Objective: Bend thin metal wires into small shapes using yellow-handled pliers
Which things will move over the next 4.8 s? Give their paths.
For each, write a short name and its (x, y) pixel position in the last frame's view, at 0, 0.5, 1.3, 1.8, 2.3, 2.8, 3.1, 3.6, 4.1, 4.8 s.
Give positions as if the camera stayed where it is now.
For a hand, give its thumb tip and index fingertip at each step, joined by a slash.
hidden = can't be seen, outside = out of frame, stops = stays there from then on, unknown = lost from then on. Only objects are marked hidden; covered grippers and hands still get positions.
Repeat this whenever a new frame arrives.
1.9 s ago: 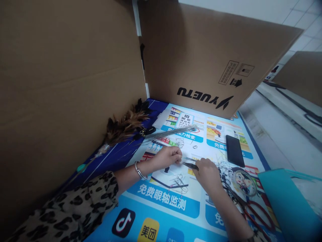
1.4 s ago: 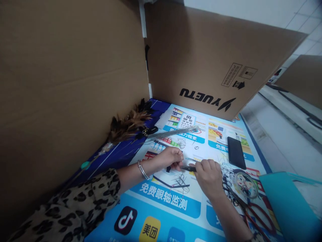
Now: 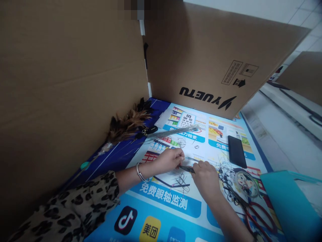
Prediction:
yellow-handled pliers: (191, 169) (191, 170) (193, 171) (199, 161) (198, 162) (197, 162) (196, 162) (197, 163) (195, 164) (194, 167)
short thin metal wire: (181, 165) (182, 165) (184, 167) (181, 151) hidden hidden hidden hidden hidden hidden
short thin metal wire: hidden hidden hidden hidden hidden hidden (184, 186) (186, 155) (183, 159) (183, 163)
left hand: (183, 158)/(183, 162) (182, 159)/(184, 163) (183, 163)/(184, 163) (179, 154)/(178, 156) (181, 169)/(181, 169) (181, 184)/(182, 187) (183, 185)/(183, 187) (184, 155)/(183, 155) (183, 154)/(181, 157) (182, 159)/(181, 161)
right hand: (194, 170)/(195, 171) (195, 171)/(196, 173) (194, 172)/(197, 173) (197, 162)/(197, 162) (197, 162)/(197, 162) (196, 163)/(196, 162) (195, 163)/(196, 162) (199, 164)/(199, 163) (198, 164)/(199, 162) (195, 165)/(198, 166)

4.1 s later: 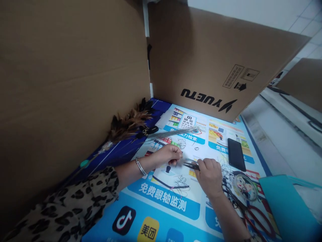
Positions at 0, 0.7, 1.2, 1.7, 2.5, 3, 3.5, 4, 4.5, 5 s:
yellow-handled pliers: (195, 166) (194, 169) (194, 170) stops
short thin metal wire: (183, 161) (183, 165) (183, 166) (182, 167) (181, 167) (183, 168) (181, 164) (181, 165) stops
left hand: (183, 155)/(181, 158) (183, 160)/(181, 163) (184, 161)/(180, 164) (185, 162)/(181, 167) (181, 162)/(183, 167) (182, 166)/(185, 169) (182, 160)/(182, 164) (184, 156)/(182, 160) (185, 158)/(183, 162) (184, 159)/(182, 163)
right hand: (198, 166)/(198, 164) (195, 167)/(198, 168) (194, 166)/(200, 171) (193, 168)/(198, 173) (193, 172)/(195, 174) (190, 174)/(195, 177) (192, 171)/(196, 174) (194, 167)/(198, 171) stops

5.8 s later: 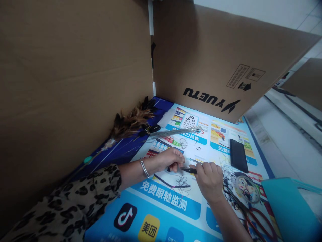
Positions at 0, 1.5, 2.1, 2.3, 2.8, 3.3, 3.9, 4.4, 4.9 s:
yellow-handled pliers: (193, 171) (191, 172) (191, 171) (192, 171) (191, 170) (199, 164) stops
short thin metal wire: (182, 167) (181, 168) (183, 166) (184, 166) (183, 164) (183, 155) hidden hidden hidden
short thin metal wire: hidden hidden hidden hidden hidden hidden hidden (188, 183) (187, 159)
left hand: (185, 160)/(184, 165) (188, 160)/(184, 164) (184, 160)/(185, 164) (184, 163)/(186, 165) (183, 161)/(186, 162) (181, 157)/(181, 160) (185, 176)/(187, 175) (187, 183)/(188, 182) (187, 159)/(185, 160)

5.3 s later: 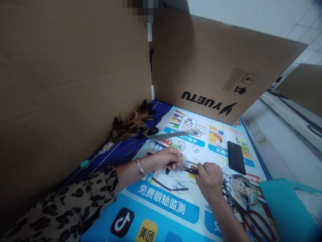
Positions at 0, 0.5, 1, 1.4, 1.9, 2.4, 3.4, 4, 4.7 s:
short thin metal wire: (182, 165) (182, 167) (182, 168) (182, 168) (182, 167) (181, 166) (183, 167) (182, 166) (179, 171)
left hand: (184, 159)/(180, 162) (184, 161)/(181, 165) (184, 162)/(181, 166) (185, 162)/(182, 167) (185, 160)/(184, 164) (184, 163)/(184, 165) (181, 166)/(184, 167) (184, 160)/(181, 163) (185, 163)/(181, 168)
right hand: (196, 168)/(198, 167) (197, 170)/(197, 169) (197, 169)/(198, 172) (196, 170)/(199, 174) (196, 171)/(198, 173) (194, 173)/(195, 174) stops

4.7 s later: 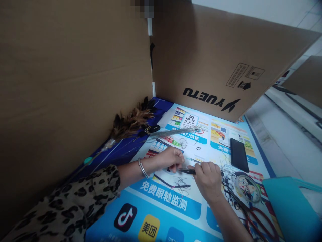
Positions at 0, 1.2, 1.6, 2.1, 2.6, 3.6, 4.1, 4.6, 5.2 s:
yellow-handled pliers: (191, 171) (190, 172) (190, 172) (190, 172) (190, 171) (193, 171) (194, 172) (191, 168) (198, 163)
short thin metal wire: (181, 168) (181, 169) (181, 169) (181, 169) (181, 167) (185, 168) (187, 169) (183, 164) (183, 156)
left hand: (187, 161)/(183, 165) (186, 162)/(184, 166) (187, 162)/(184, 165) (187, 162)/(184, 166) (186, 159)/(184, 162) (185, 168)/(186, 168) (183, 168)/(187, 169) (182, 161)/(184, 163) (181, 157)/(181, 160)

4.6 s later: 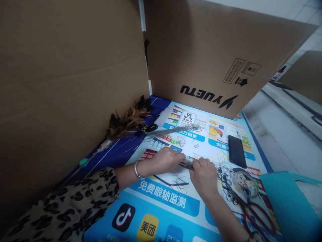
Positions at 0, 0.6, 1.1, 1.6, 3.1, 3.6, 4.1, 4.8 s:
yellow-handled pliers: (190, 166) (196, 161) (197, 161) (197, 161) (197, 162) (197, 162) (196, 164) (195, 165)
short thin metal wire: (181, 162) (181, 154) hidden hidden hidden hidden hidden hidden
short thin metal wire: hidden hidden hidden hidden (190, 174) (185, 156) (183, 160) (183, 162)
left hand: (180, 160)/(182, 161) (179, 156)/(179, 159) (181, 167)/(182, 168) (184, 190)/(188, 183) (188, 172)/(191, 173) (184, 154)/(181, 157) (183, 154)/(181, 156) (184, 154)/(182, 160)
right hand: (194, 167)/(195, 167) (196, 163)/(196, 164) (196, 163)/(196, 163) (197, 163)/(196, 163) (197, 163)/(196, 163) (199, 163)/(199, 162) (198, 163)/(199, 160) (197, 163)/(200, 164)

